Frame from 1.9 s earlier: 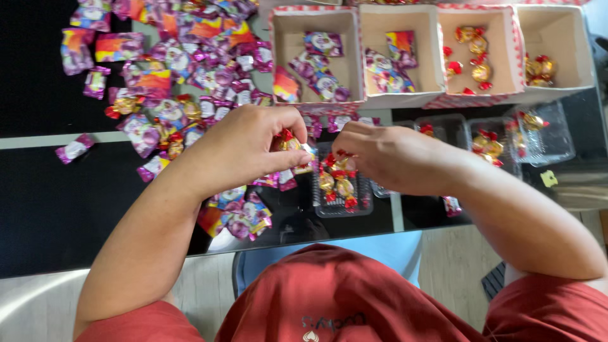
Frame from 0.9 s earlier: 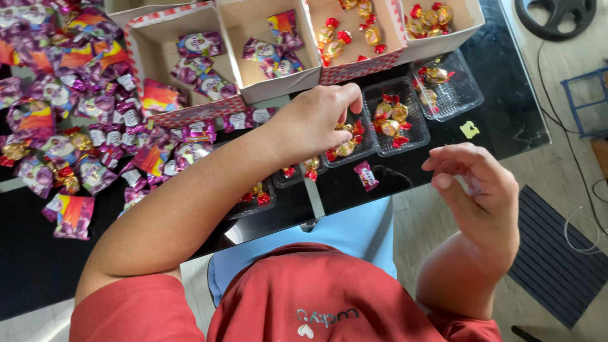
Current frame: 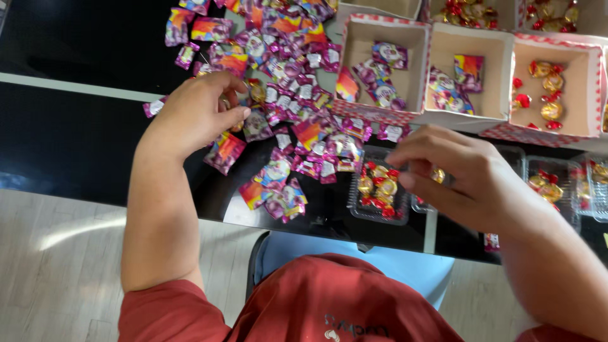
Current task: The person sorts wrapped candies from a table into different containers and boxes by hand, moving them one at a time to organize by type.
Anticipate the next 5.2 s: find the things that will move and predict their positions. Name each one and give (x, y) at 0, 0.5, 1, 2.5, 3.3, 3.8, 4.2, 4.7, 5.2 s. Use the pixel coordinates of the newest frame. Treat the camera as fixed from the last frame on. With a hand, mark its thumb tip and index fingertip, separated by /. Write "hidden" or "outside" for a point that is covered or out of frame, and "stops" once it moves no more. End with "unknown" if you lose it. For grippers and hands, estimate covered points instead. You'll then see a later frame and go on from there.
gold-wrapped candies with red ends: (231, 109) (232, 119) (195, 98) (556, 172) (544, 186) stops
gold-wrapped candy: (256, 91) (254, 97) (264, 73) hidden hidden hidden hidden hidden hidden
small purple candy: (491, 241) (491, 241) (491, 241) (491, 241) (442, 230) (408, 223) (325, 161) hidden hidden
gold-wrapped candy: (196, 81) (196, 81) (196, 81) (196, 81) (196, 81) (196, 81) (196, 81) (205, 82) (216, 91)
left hand: (247, 115)/(241, 94) (236, 130)/(237, 111) (210, 94)/(200, 76) (559, 180)/(559, 168) (368, 131)/(360, 111) (287, 219)/(287, 171) (289, 195)/(279, 168) (194, 107)/(181, 76) (203, 104)/(194, 81)
right hand: (407, 177)/(398, 163) (261, 112)/(236, 92) (260, 89)/(247, 63) outside (483, 242)/(487, 217) (417, 240)/(415, 223) (326, 172)/(322, 157) (239, 132)/(223, 118) (223, 116)/(211, 105)

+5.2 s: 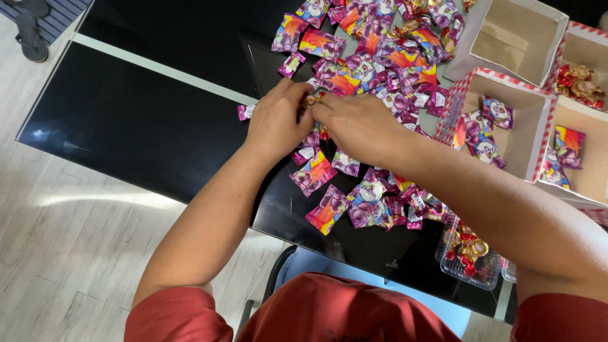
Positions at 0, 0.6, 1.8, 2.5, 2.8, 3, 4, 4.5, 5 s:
gold-wrapped candy: (312, 99) (379, 111) outside outside hidden hidden hidden hidden hidden
gold-wrapped candy: (322, 131) (487, 150) outside outside outside outside hidden hidden hidden
left hand: (309, 112)/(309, 88) (376, 118)/(379, 104) outside outside outside outside (511, 101)/(508, 74) (354, 119)/(351, 102) (344, 151)/(349, 125)
right hand: (329, 128)/(321, 116) (489, 161)/(486, 139) outside outside outside outside (606, 187)/outside (442, 164)/(433, 140) (409, 165)/(398, 158)

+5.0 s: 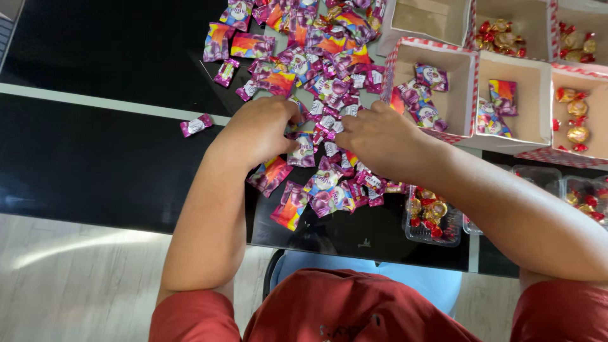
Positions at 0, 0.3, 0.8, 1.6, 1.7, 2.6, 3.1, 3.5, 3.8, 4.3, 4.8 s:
purple and orange candy packet: (349, 157) (384, 102) (487, 92) hidden hidden hidden hidden hidden hidden hidden hidden
purple candy packet: (301, 149) (298, 147) (295, 144) (354, 99) hidden hidden hidden hidden hidden hidden hidden
purple candy packet: hidden hidden hidden hidden hidden (382, 105) (494, 108) hidden hidden hidden hidden
purple candy packet: (323, 181) (323, 181) (323, 181) (323, 181) (323, 181) (323, 181) (338, 181) (402, 95) (419, 85) hidden hidden
purple candy packet: (330, 200) (330, 200) (330, 200) (330, 200) (330, 200) (330, 200) (330, 200) (330, 200) (330, 200) (324, 217) (327, 193)
left hand: (296, 150)/(295, 125) (320, 135)/(317, 112) (296, 164)/(295, 126) (364, 113)/(364, 88) (333, 139)/(329, 115) (314, 190)/(312, 175) (319, 188)/(319, 176) (371, 107)/(369, 96) (390, 101)/(391, 85) (272, 219)/(258, 187) (302, 209)/(288, 193)
right hand: (359, 150)/(348, 146) (392, 112)/(395, 99) (491, 92)/(499, 83) (438, 145)/(438, 132) (414, 157)/(409, 145) (393, 110)/(388, 88) (488, 122)/(487, 96) (526, 150)/(527, 127) (499, 171)/(494, 148) (352, 233)/(315, 213) (340, 202)/(329, 189)

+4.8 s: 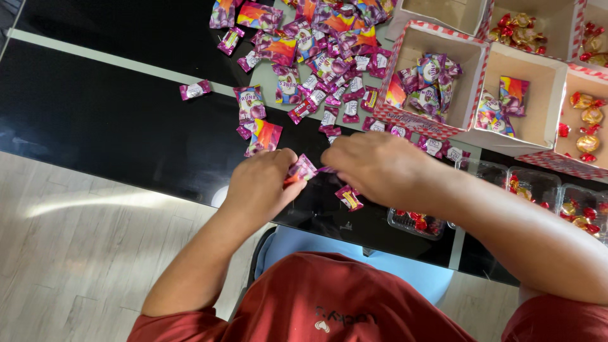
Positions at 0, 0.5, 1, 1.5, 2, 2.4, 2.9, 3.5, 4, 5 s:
purple and orange candy packet: (299, 171) (430, 86) hidden hidden hidden hidden hidden hidden hidden hidden
purple and orange candy packet: (264, 138) (264, 138) (283, 133) (314, 142) (348, 123) (433, 77) (424, 74) (424, 74) (424, 74) hidden
purple and orange candy packet: (388, 152) (388, 152) (388, 152) (352, 163) (433, 115) (529, 84) (495, 80) hidden hidden hidden
purple and orange candy packet: (275, 48) (275, 48) (275, 48) (275, 48) (275, 48) (275, 48) (275, 48) (275, 48) (283, 58) (429, 76)
purple candy packet: (328, 66) (328, 66) (328, 66) (328, 66) (328, 66) (328, 66) (328, 66) (328, 66) (317, 69) (451, 106)
left hand: (303, 184)/(291, 166) (434, 93)/(423, 79) (285, 152)/(273, 112) (308, 166)/(311, 129) (339, 143)/(337, 118) (411, 92)/(423, 60) (371, 58)/(381, 27) (251, 107)/(231, 66) (269, 85)/(273, 44) (409, 65)/(422, 30)
right hand: (342, 179)/(331, 165) (482, 111)/(485, 82) (408, 166)/(396, 139) (364, 178)/(347, 141) (423, 135)/(423, 94) (513, 100)/(536, 67) (490, 95)/(505, 66) (354, 116)/(335, 88) (337, 92)/(315, 78) (462, 118)/(459, 84)

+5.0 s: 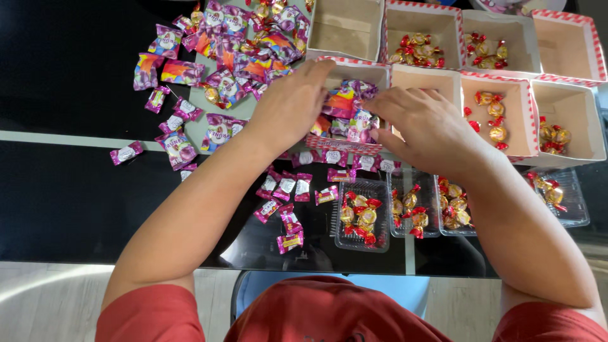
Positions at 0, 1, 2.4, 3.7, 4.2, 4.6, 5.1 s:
purple candy packet: (361, 123) (319, 111) hidden hidden hidden hidden hidden
purple candy packets: hidden hidden (255, 79) (359, 78) (371, 78) stops
handful of small purple candies: hidden hidden hidden hidden hidden (269, 131) (279, 96)
left hand: (325, 92)/(329, 62) (306, 112)/(303, 105) (232, 90)/(221, 68) (264, 93)/(257, 67) (234, 155)/(225, 114) (253, 143)/(252, 121) (256, 130)/(254, 119)
right hand: (375, 132)/(368, 103) (313, 118)/(308, 96) (271, 99)/(261, 63) (352, 84)/(353, 56) (302, 127)/(253, 96) (274, 123)/(257, 114) (282, 106)/(279, 103)

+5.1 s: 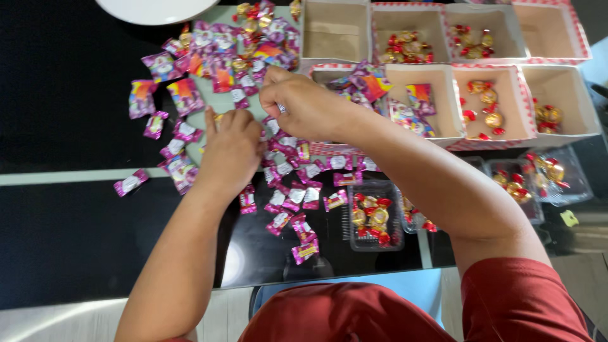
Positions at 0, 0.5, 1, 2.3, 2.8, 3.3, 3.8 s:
handful of small purple candies: (281, 108) (518, 68) (558, 121) hidden hidden hidden hidden
handful of small purple candies: (260, 143) (295, 103) (328, 60) (332, 41) stops
handful of small purple candies: hidden hidden hidden hidden (267, 177) (253, 140) (241, 120)
handful of small purple candies: hidden hidden hidden (282, 143) (274, 161) (294, 80) (324, 50)
left hand: (261, 144)/(257, 133) (295, 109)/(292, 104) (333, 61)/(336, 42) (252, 190)/(245, 152) (263, 188)/(261, 164) (261, 151)/(254, 137) (251, 123)/(241, 109)
right hand: (285, 118)/(282, 115) (493, 90)/(503, 85) (539, 135)/(544, 129) (302, 142)/(278, 120) (284, 166)/(261, 150) (303, 85)/(291, 80) (291, 138)/(278, 116)

